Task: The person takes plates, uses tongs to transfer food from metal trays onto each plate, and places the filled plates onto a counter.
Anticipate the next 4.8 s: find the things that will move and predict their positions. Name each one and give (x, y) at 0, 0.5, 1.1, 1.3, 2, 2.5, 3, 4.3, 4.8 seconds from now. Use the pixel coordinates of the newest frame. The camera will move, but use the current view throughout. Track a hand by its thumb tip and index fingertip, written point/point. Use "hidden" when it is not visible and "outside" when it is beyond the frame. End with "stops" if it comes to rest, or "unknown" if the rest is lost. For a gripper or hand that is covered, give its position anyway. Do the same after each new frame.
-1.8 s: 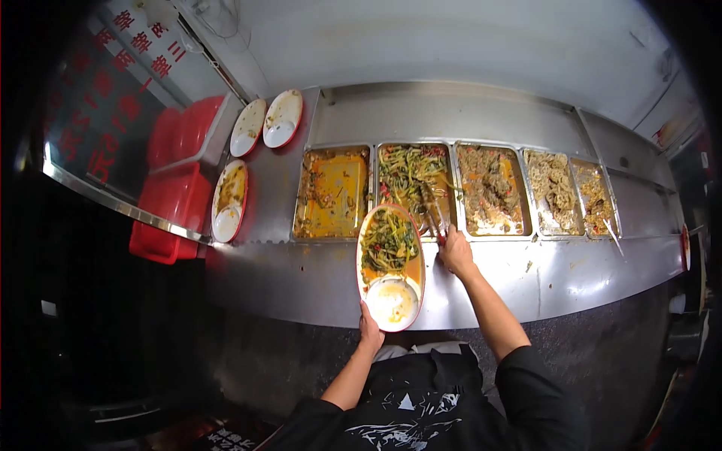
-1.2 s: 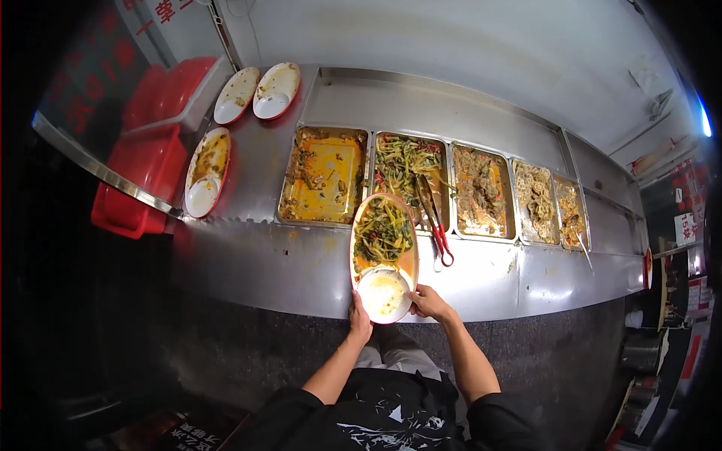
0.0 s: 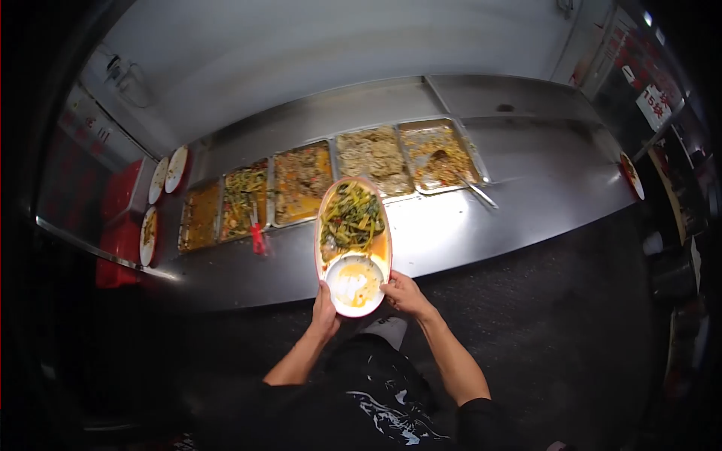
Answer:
red and white oval plate: (353, 246) (552, 194) (610, 188) (615, 186) (611, 174) stops
left hand: (323, 284)/(339, 275) (529, 212)/(530, 212) (599, 197)/(596, 198) (606, 195)/(605, 195) (606, 185)/(605, 185) (609, 184)/(603, 190) (609, 193)/(607, 200) (371, 341)/(386, 339) (213, 336)/(228, 328)
right hand: (379, 290)/(376, 282) (559, 230)/(554, 227) (613, 209)/(610, 207) (617, 206)/(614, 205) (614, 192)/(613, 192) (615, 189)/(613, 192) (621, 194)/(621, 198) (412, 242)/(407, 244) (263, 248)/(265, 233)

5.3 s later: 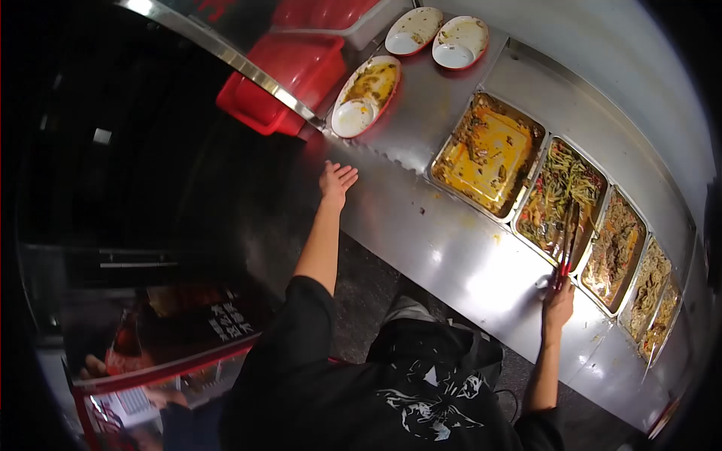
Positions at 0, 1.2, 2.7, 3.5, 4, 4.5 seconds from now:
metal tongs with red handles: (567, 248) (580, 284) (621, 295) (613, 322) (609, 327) (622, 315)
red and white oval plate: (367, 97) (374, 117) (579, 317) stops
left hand: (324, 162)/(340, 165) (346, 163)/(357, 143) (537, 356)/(547, 331) stops
right hand: (554, 284)/(565, 273) (567, 299)/(573, 293) (623, 308)/(613, 319) (613, 355)/(619, 349) (611, 363)/(616, 350) (621, 333)/(619, 340)

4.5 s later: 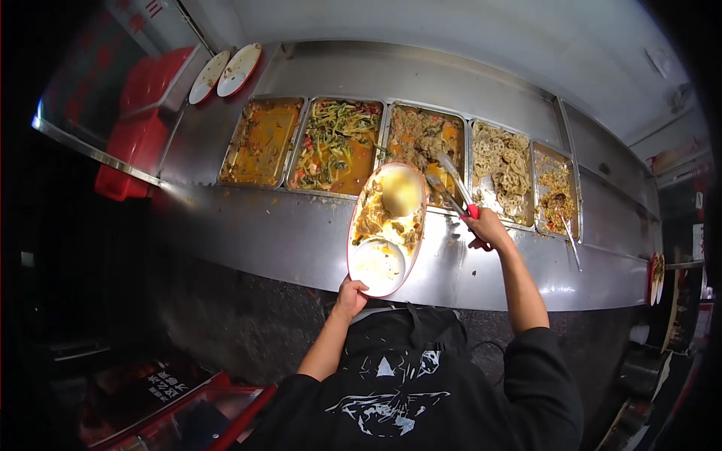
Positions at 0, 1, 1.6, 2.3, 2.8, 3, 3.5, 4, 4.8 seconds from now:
metal tongs with red handles: (461, 202) (464, 172) (441, 218) (468, 249) (465, 177) (453, 164) (443, 150) (460, 158) (455, 214)
right hand: (466, 217)/(472, 226) (467, 198)/(478, 196) (471, 237)/(476, 232) (477, 247)/(480, 256) (471, 196)/(476, 199) (462, 179)/(469, 182) (439, 167)/(452, 171) (460, 180)/(470, 183) (468, 229)/(479, 234)

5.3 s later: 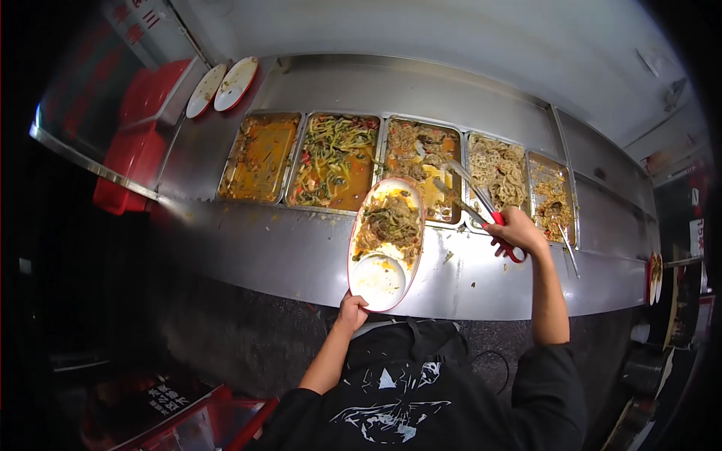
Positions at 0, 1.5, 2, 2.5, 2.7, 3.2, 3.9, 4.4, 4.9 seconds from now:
metal tongs with red handles: (481, 210) (462, 182) (437, 229) (466, 202) (469, 201) (433, 165) (423, 161) (456, 171) (445, 236)
right hand: (487, 228)/(496, 233) (468, 209)/(479, 206) (471, 244)/(471, 234) (475, 223)/(482, 224) (479, 215)/(489, 217) (435, 180)/(446, 181) (415, 166)/(423, 176) (460, 190)/(470, 195) (452, 251)/(463, 259)

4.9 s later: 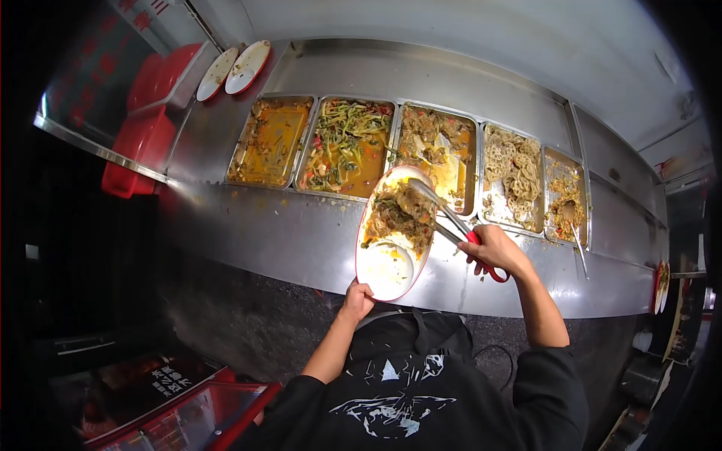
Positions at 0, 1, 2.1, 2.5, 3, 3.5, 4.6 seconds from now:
metal tongs with red handles: (457, 228) (439, 249) (451, 153) (441, 148) (449, 153) (466, 196) (435, 249)
right hand: (463, 244)/(474, 253) (448, 269)/(460, 275) (453, 168)/(455, 155) (453, 165)/(457, 151) (460, 170)/(464, 166) (472, 220)/(473, 205) (452, 251)/(444, 255)

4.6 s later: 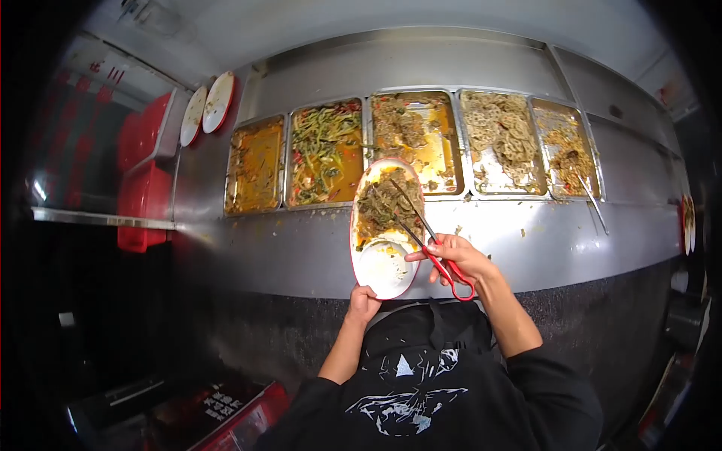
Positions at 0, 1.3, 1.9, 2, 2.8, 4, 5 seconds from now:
metal tongs with red handles: (426, 239) (445, 176) (437, 190) stops
red and white oval plate: (387, 228) (384, 233) (330, 243) (340, 234) (653, 267) (680, 219) (681, 222)
left hand: (373, 293)/(380, 265) (362, 297)/(371, 268) (317, 320)/(324, 286) (325, 317)/(333, 281) (641, 313)/(642, 304) (683, 245)/(679, 246) (673, 251)/(669, 260)
right hand: (433, 244)/(428, 248) (445, 195)/(447, 187) (439, 240)/(452, 225) (440, 264)/(452, 248) (640, 315)/(635, 310) (683, 247)/(680, 246) (688, 264)/(687, 272)

